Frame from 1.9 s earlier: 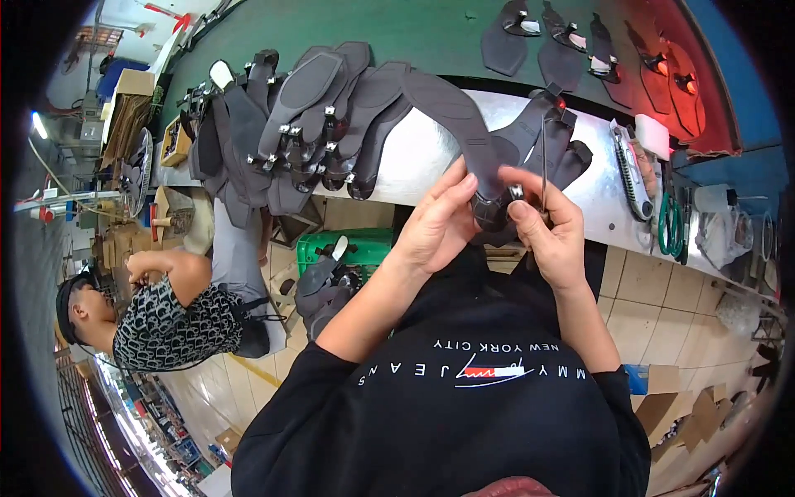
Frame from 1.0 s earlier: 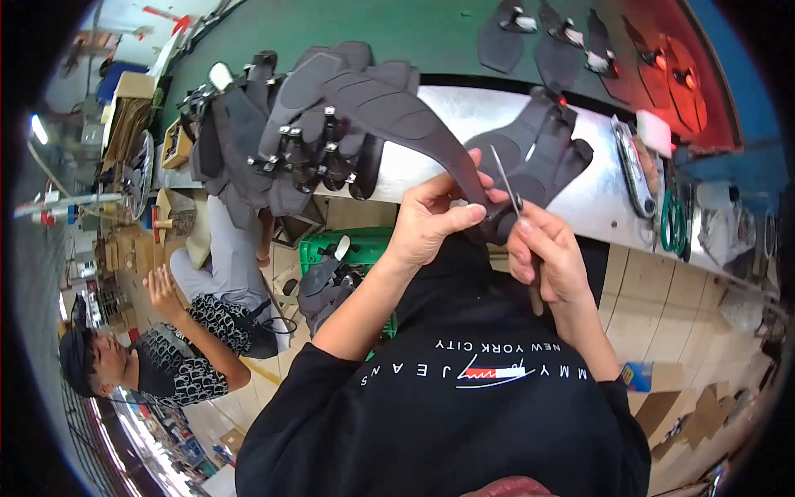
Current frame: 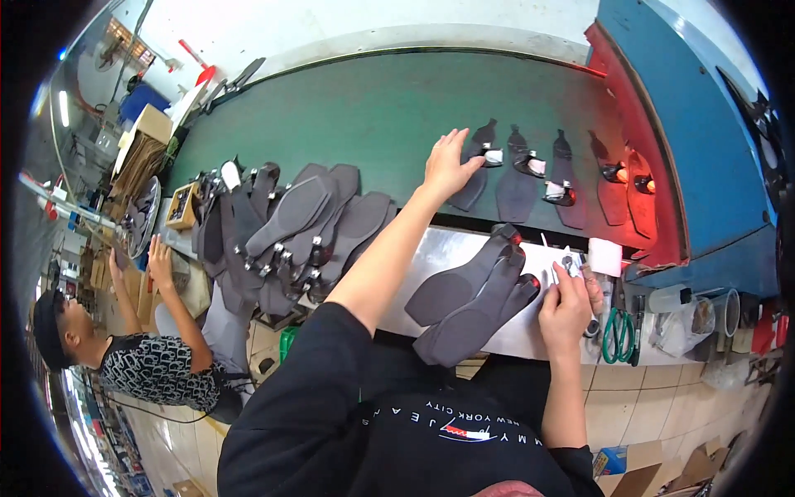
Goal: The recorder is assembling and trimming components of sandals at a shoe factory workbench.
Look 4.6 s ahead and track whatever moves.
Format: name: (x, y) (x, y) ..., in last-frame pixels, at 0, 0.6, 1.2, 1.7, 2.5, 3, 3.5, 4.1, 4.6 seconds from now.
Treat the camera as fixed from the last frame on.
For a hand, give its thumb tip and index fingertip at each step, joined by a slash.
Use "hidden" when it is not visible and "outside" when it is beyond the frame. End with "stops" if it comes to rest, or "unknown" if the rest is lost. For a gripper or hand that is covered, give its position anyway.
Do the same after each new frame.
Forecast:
wooden-handled metal file: (551, 276) (560, 274) (558, 298) stops
black sandal outsole: (472, 178) (479, 171) (534, 339) (482, 359) (474, 364) (468, 365) (462, 368) (459, 373) (464, 364)
glossy black heel: (488, 155) (472, 152) (443, 338) (432, 347) (435, 347) (434, 349) (431, 356) (437, 366) (445, 356)
left hand: (478, 158)/(467, 137) (472, 158)/(472, 142) (442, 344)/(445, 325) (427, 334)/(433, 320) (425, 339)/(436, 312) (427, 346)/(438, 321) (425, 355)/(436, 328) (420, 362)/(438, 343) (424, 357)/(447, 329)
right hand: (557, 287)/(557, 264) (556, 299)/(563, 274) (511, 354)/(538, 336) (470, 377)/(491, 326) (472, 380)/(474, 346) (468, 382)/(470, 349) (466, 385)/(465, 351) (460, 386)/(460, 357) (460, 377)/(464, 348)

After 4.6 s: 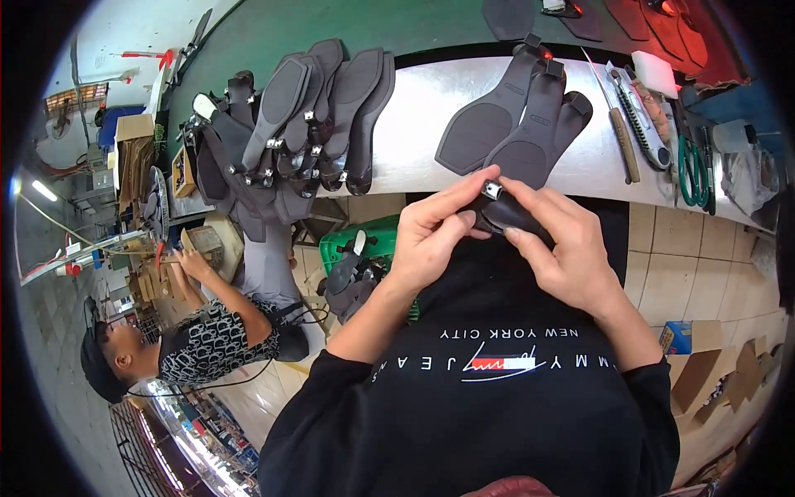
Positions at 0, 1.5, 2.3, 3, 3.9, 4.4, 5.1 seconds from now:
wooden-handled metal file: (615, 117) (615, 117) (615, 117) (615, 117) (600, 98) (488, 217) (484, 225)
black sandal outsole: (519, 216) (516, 225) (508, 230) (508, 239) (477, 123) (512, 107) (538, 152)
glossy black heel: (492, 205) (486, 200) (474, 223) (471, 234) (426, 194) (449, 206) (449, 198)
left hand: (467, 218)/(486, 174) (472, 206)/(486, 174) (461, 200)/(484, 192) (478, 220)/(489, 215) (414, 174)/(422, 162) (437, 160)/(455, 162) (384, 157)/(445, 173)
right hand: (518, 234)/(514, 192) (503, 242)/(504, 223) (507, 230)/(521, 223) (504, 235)/(515, 226) (616, 114)/(613, 90) (492, 228)/(482, 177) (483, 227)/(474, 190)

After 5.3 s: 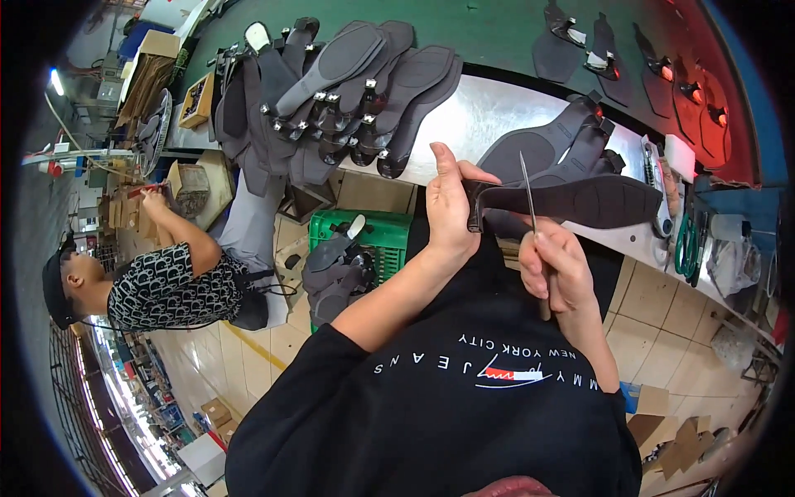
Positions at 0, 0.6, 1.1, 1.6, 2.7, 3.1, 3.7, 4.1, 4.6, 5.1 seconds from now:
wooden-handled metal file: (535, 234) (495, 249) (506, 227) (525, 194) (639, 179) (626, 164) (640, 186) stops
black sandal outsole: (574, 201) (562, 117) (512, 88) (542, 144) (340, 52) stops
glossy black heel: (475, 207) (476, 207) (481, 211) (496, 210) (290, 106) stops
black sandal outsole: (556, 52) (556, 52) (556, 52) (556, 52) (556, 52) (556, 52) (542, 24) (617, 197) (561, 233) (550, 237)
glossy black heel: (569, 32) (569, 32) (569, 32) (569, 32) (569, 32) (569, 32) (545, 23) (588, 194) (518, 207) (517, 211)
left hand: (428, 148)/(488, 189) (438, 136)/(483, 167) (443, 134)/(488, 151) (492, 171)/(508, 182) (257, 49)/(249, 48) (552, 33)/(536, 10) (538, 37)/(538, 18) (554, 191)/(567, 167) (498, 206)/(507, 177) (502, 218)/(511, 188)
right hand: (534, 234)/(511, 224) (512, 253)/(507, 245) (511, 239)/(513, 240) (503, 228)/(518, 179) (640, 192)/(637, 169) (629, 182)/(635, 161) (647, 189)/(660, 162) (656, 195)/(636, 155) (549, 261)/(568, 220) (547, 264)/(560, 215)

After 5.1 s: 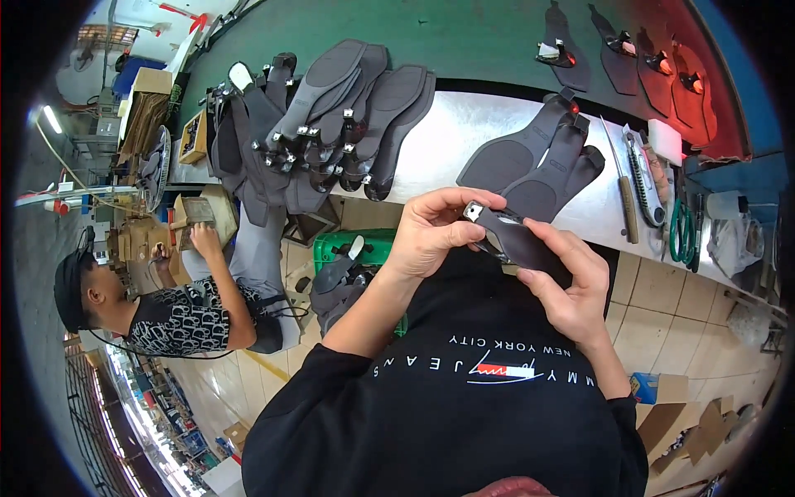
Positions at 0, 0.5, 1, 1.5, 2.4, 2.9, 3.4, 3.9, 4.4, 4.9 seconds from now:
wooden-handled metal file: (622, 181) (622, 181) (622, 181) (622, 181) (622, 181) (622, 181) (622, 181) (621, 177) (527, 236) (524, 229)
black sandal outsole: (528, 245) (523, 255) (525, 257) (524, 250) (518, 247) (510, 258) (509, 265) (494, 141) (517, 130) (540, 166)
glossy black heel: (484, 226) (493, 243) (504, 244) (503, 231) (494, 226) (482, 246) (478, 256) (405, 206) (456, 212) (467, 226)
left hand: (478, 232)/(485, 201) (478, 248)/(496, 215) (482, 249)/(510, 221) (480, 240)/(505, 202) (476, 229)/(499, 201) (474, 231)/(499, 224) (486, 246)/(496, 244) (413, 187)/(431, 166) (455, 174)/(466, 174) (454, 175)/(478, 190)
right hand: (527, 272)/(533, 223) (523, 274)/(527, 225) (524, 270)/(528, 227) (520, 259)/(517, 246) (505, 267)/(510, 252) (514, 257)/(527, 253) (510, 260)/(520, 255) (632, 187)/(637, 171) (536, 243)/(534, 188) (521, 242)/(516, 205)

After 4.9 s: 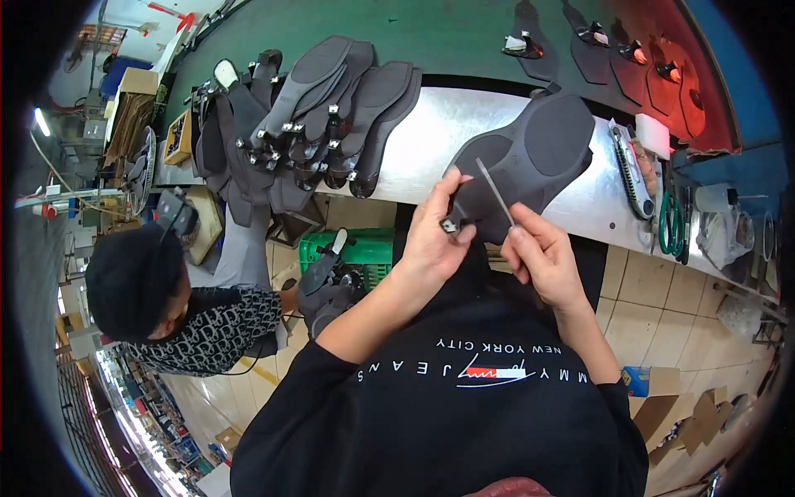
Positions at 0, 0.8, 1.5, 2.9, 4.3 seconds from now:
wooden-handled metal file: (513, 224) (486, 235) (475, 251) (600, 181) (616, 186)
black sandal outsole: (528, 162) (555, 198) (477, 88) (299, 89) (299, 89)
glossy black heel: (455, 221) (445, 213) (462, 203) (262, 136) (262, 136)
black sandal outsole: (533, 41) (533, 41) (533, 41) (533, 41) (534, 234)
glossy black heel: (523, 46) (523, 46) (523, 46) (529, 48) (490, 210)
left hand: (442, 170)/(466, 186) (377, 164)/(462, 188) (426, 132)/(465, 156) (538, 53)/(524, 43) (476, 206)/(481, 173)
right hand: (510, 237)/(504, 200) (494, 243)/(490, 236) (476, 258)/(480, 264) (600, 185)/(606, 158) (533, 260)/(544, 212)

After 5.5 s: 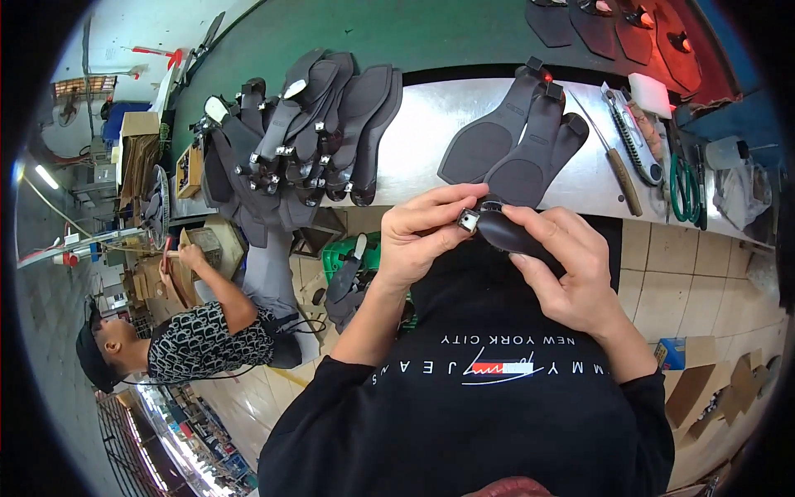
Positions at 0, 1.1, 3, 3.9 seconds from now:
left hand: (466, 233)/(471, 200) (467, 231)/(487, 189) (463, 197)/(482, 184) (477, 203)/(491, 221)
right hand: (526, 254)/(516, 210) (520, 239)/(510, 226) (502, 250)/(507, 232) (500, 236)/(514, 235)

